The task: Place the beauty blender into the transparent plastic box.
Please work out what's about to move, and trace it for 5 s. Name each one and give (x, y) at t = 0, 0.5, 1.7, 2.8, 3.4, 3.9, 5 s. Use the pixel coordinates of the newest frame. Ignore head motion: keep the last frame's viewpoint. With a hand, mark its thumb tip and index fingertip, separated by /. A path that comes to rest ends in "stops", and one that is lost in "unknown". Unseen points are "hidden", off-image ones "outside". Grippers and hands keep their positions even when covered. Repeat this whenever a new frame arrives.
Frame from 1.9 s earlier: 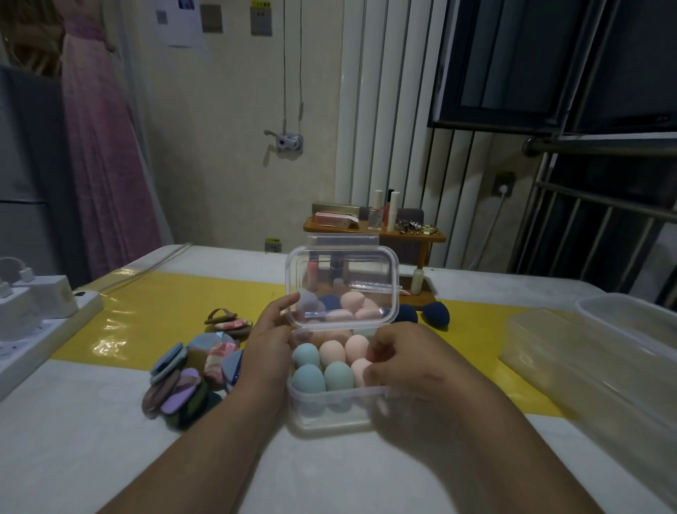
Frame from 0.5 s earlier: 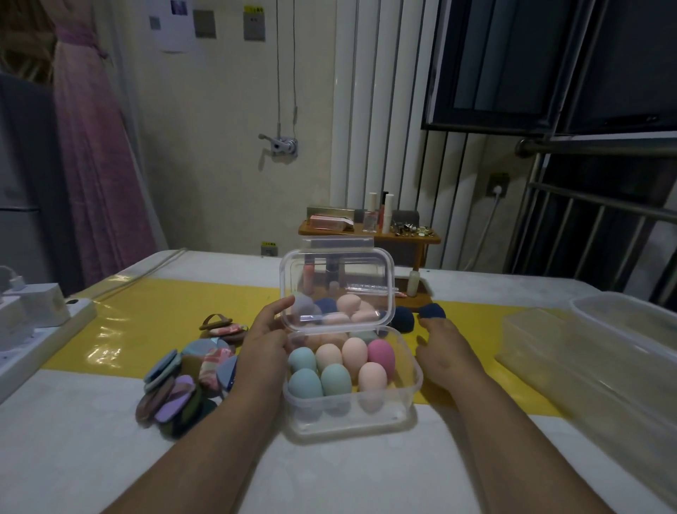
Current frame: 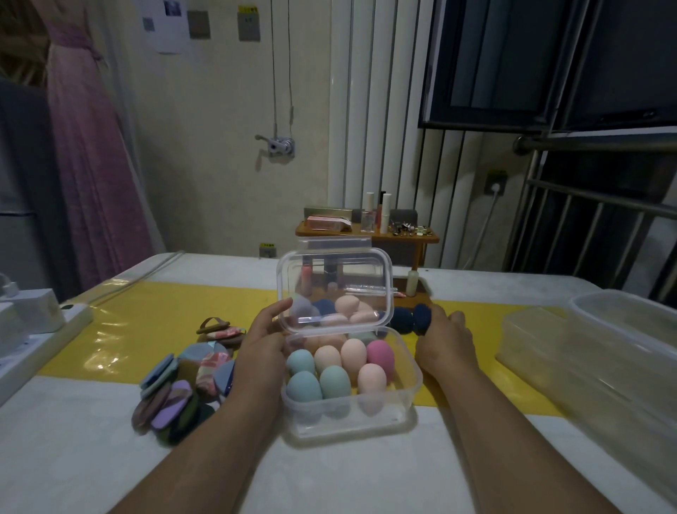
navy beauty blender: (422, 318) (410, 319) (381, 365) hidden (389, 374) stops
navy beauty blender: (401, 320) (401, 320) (401, 320) (401, 320) (401, 320) (401, 320) (320, 385)
right hand: (431, 335)/(433, 307) (397, 325)/(399, 306) (381, 383)/(377, 372) (372, 374)/(380, 369) (373, 345)/(381, 365) (409, 346)/(410, 315) (317, 373)/(316, 374)

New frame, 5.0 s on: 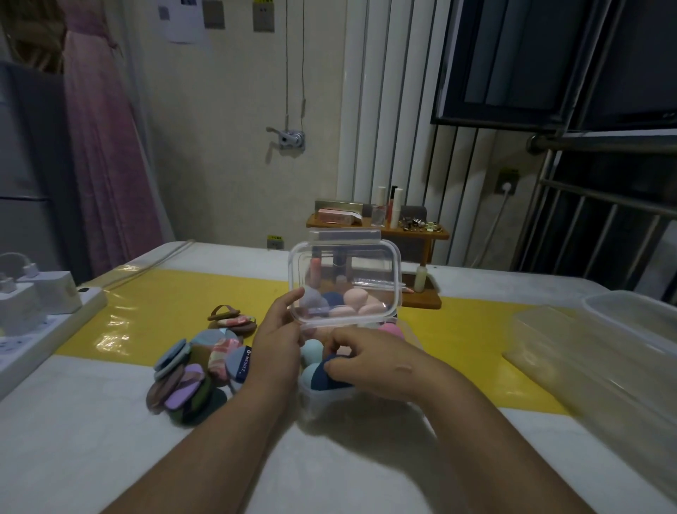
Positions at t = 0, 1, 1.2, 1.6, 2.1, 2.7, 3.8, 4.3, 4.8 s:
navy beauty blender: (329, 374) (321, 383) (320, 385) (322, 394) (321, 398) (322, 388) (311, 388) stops
navy beauty blender: hidden hidden hidden hidden hidden hidden (394, 318) (421, 300) (343, 375)
left hand: (303, 328)/(310, 285) (302, 325)/(310, 286) (301, 324)/(309, 287) (301, 324)/(309, 287) (306, 322)/(310, 287) (304, 327)/(309, 287) (290, 337)/(294, 288) (292, 336)/(296, 288) (290, 330)/(293, 285)
right hand: (327, 361)/(325, 363) (312, 370)/(322, 377) (315, 369)/(317, 375) (315, 379)/(308, 373) (312, 373)/(318, 372) (328, 352)/(318, 355) (381, 338)/(394, 300) (422, 302)/(426, 294) (329, 353)/(332, 363)

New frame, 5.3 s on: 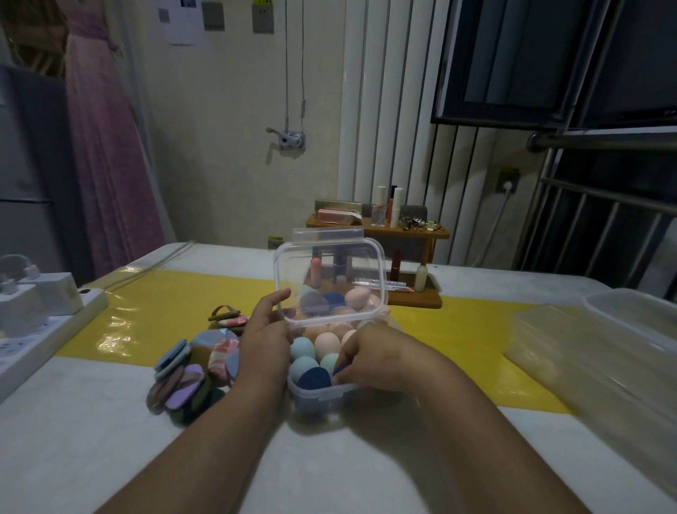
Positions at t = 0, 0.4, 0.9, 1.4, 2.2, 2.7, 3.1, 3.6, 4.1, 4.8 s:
mint green beauty blender: (368, 326) (368, 326) (368, 326) (368, 326) (377, 329) (416, 306) (386, 316) (365, 365) (363, 380) (368, 395)
right hand: (331, 374)/(332, 365) (339, 370)/(339, 362) (346, 345)/(337, 354) (405, 308)/(398, 308) (371, 352)/(374, 320) (405, 313)/(403, 292) (381, 312)/(376, 302) (349, 343)/(354, 353) (348, 377)/(359, 364) (365, 373)/(364, 361)

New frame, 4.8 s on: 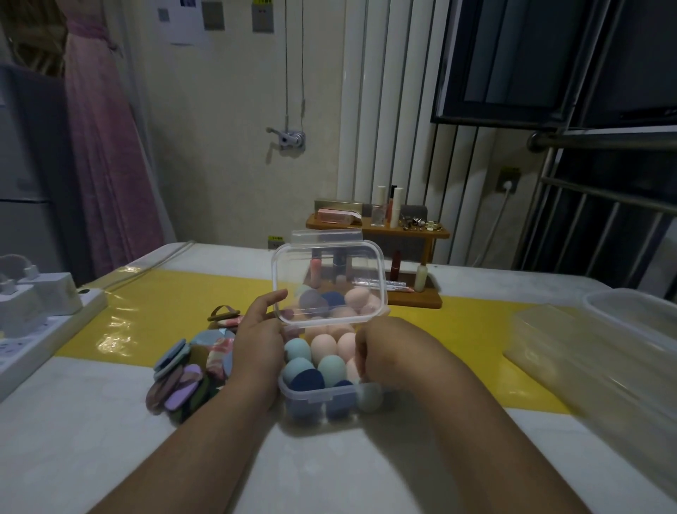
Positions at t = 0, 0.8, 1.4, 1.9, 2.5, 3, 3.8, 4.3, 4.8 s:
pale pink beauty blender: hidden (374, 311) (374, 313) (409, 306) (380, 347) (381, 359) (385, 377) stops
left hand: (284, 331)/(292, 286) (272, 329)/(278, 291) (266, 331)/(272, 296) (270, 331)/(278, 293) stops
right hand: (364, 373)/(364, 361) (400, 311)/(384, 310) (363, 347)/(376, 295) (399, 306)/(402, 286) (370, 341)/(375, 349) (377, 356)/(366, 357) (383, 367)/(374, 347) (381, 364)/(376, 352) (372, 361)/(382, 363)

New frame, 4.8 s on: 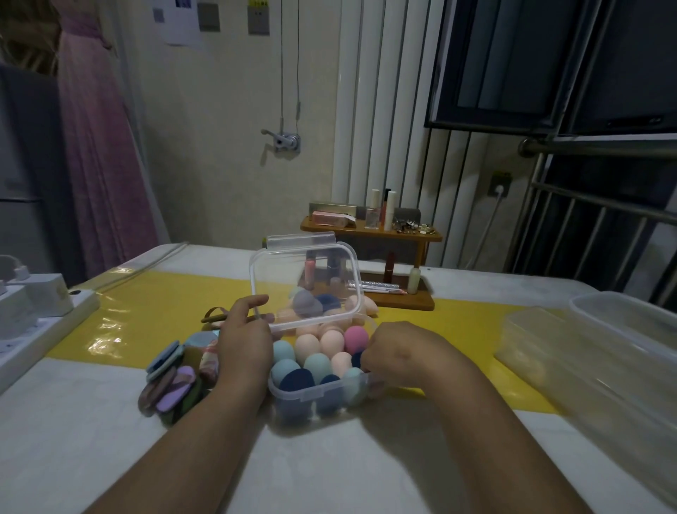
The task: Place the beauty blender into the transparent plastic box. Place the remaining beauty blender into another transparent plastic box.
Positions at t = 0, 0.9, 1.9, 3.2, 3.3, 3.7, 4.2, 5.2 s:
clear plastic box with hinged lid: (328, 375) (348, 370) (357, 361) (354, 362) (354, 363) (357, 362) (372, 331) (482, 294)
pale pink beauty blender: (378, 382) (399, 382) stops
clear plastic box with hinged lid: (628, 331) (628, 331) (628, 331) (628, 331) (628, 331) (628, 331) (628, 331) outside
left hand: (267, 332)/(272, 293) (306, 322)/(293, 281) (296, 337)/(312, 325) (340, 391)/(344, 323) (340, 390)/(345, 324) (297, 310)/(298, 311) (323, 308)/(329, 315) (437, 278)/(423, 279)
right hand: (365, 362)/(375, 364) (389, 286)/(395, 276) (401, 335)/(389, 323) (375, 403)/(373, 330) (374, 403)/(372, 330) (381, 341)/(391, 314) (409, 310)/(420, 298) (586, 322)/(578, 299)

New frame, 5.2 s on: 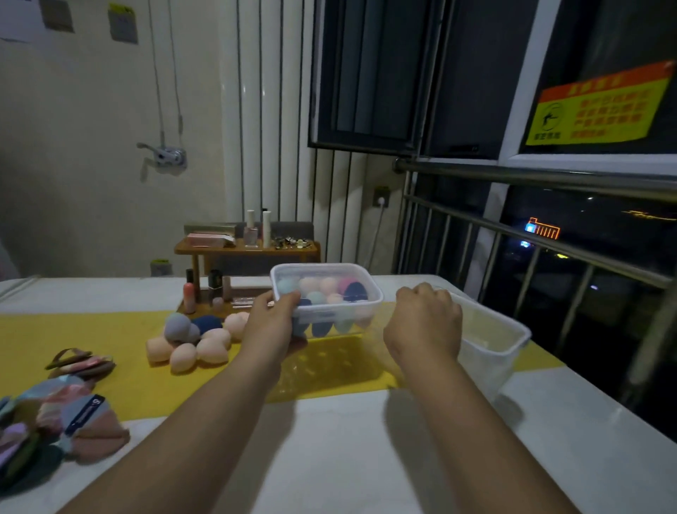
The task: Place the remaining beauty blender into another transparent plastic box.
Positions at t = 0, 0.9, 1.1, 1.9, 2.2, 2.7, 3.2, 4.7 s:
clear plastic box with hinged lid: (326, 301) (394, 305) (388, 306) (407, 311) stops
clear plastic box with hinged lid: (471, 334) (482, 280) (461, 275) (281, 304) (268, 349) (269, 369) (274, 370) (254, 366)
left hand: (295, 290)/(288, 292) (367, 283)/(371, 299) (354, 277)/(352, 285) (200, 280)/(219, 287) (198, 324)/(214, 321) (214, 349)/(234, 345) (216, 346)/(234, 344) (246, 354)/(227, 331)
right hand: (401, 313)/(400, 295) (422, 266)/(413, 253) (402, 268)/(394, 249) (227, 333)/(224, 326) (221, 373)/(203, 365) (281, 330)/(277, 326) (325, 315)/(351, 290) (267, 357)/(275, 325)

